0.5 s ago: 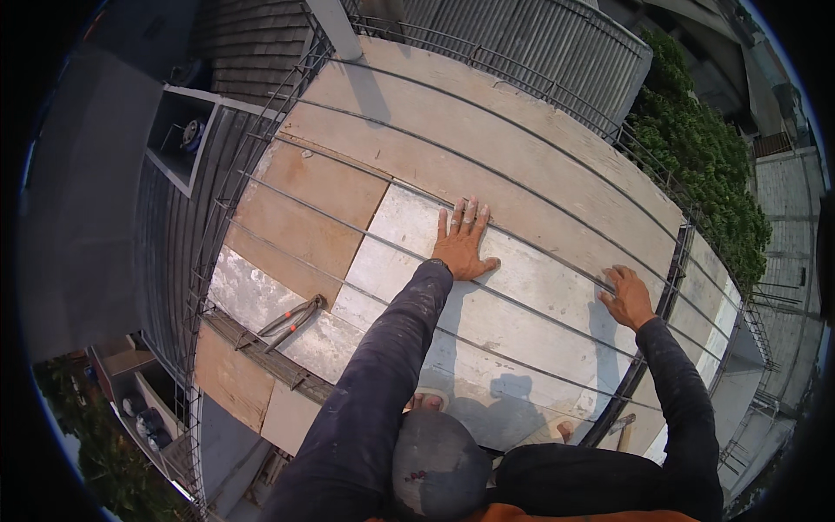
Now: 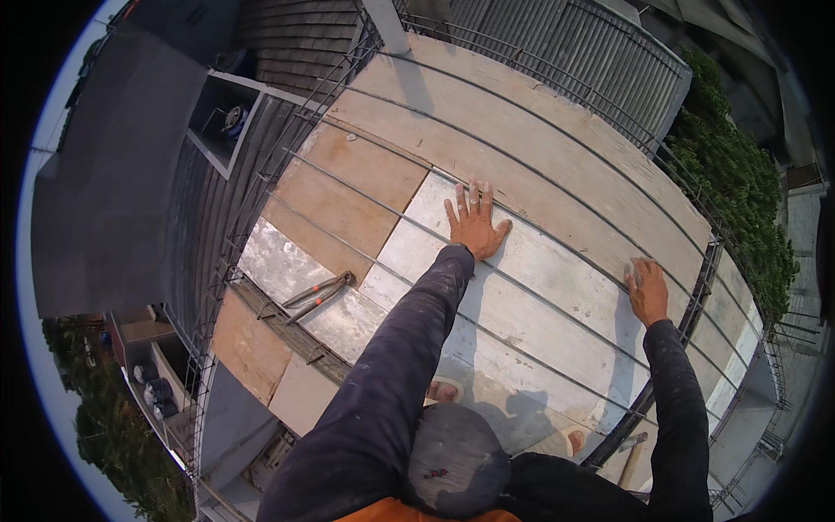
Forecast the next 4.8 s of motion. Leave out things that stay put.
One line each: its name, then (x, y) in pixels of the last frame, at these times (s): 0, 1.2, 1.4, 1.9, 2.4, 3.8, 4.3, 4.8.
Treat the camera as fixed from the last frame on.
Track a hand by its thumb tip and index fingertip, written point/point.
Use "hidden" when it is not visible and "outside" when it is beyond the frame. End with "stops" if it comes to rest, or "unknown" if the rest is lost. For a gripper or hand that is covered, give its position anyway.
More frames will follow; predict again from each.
long steel rebar rod: (558, 240) (538, 240) (536, 233) (539, 231) (524, 229) (559, 234) stops
left hand: (507, 224)/(485, 184) (509, 232)/(484, 189) (508, 232)/(481, 184) (507, 234)/(481, 185) (479, 227)/(470, 180) (487, 231)/(479, 185) (478, 242)/(465, 194) (476, 257)/(478, 227)
right hand: (628, 281)/(634, 264) (589, 265)/(593, 255) (589, 265)/(593, 261) (588, 263)/(594, 260) (575, 261)/(578, 249) (650, 392)/(659, 375) (631, 310)/(640, 296) (640, 363)/(647, 346)

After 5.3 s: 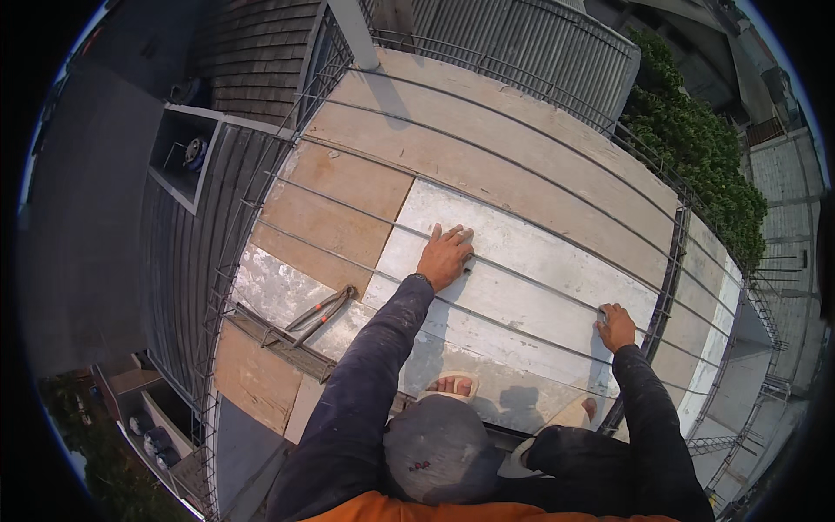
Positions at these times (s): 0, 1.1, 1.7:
long steel rebar rod: (522, 275) (551, 288) (507, 263)
left hand: (461, 258)/(465, 254) (436, 234)/(440, 230) (451, 245)/(456, 239)
right hand: (596, 325)/(601, 309) (583, 306)/(586, 303) (594, 305)/(600, 304)

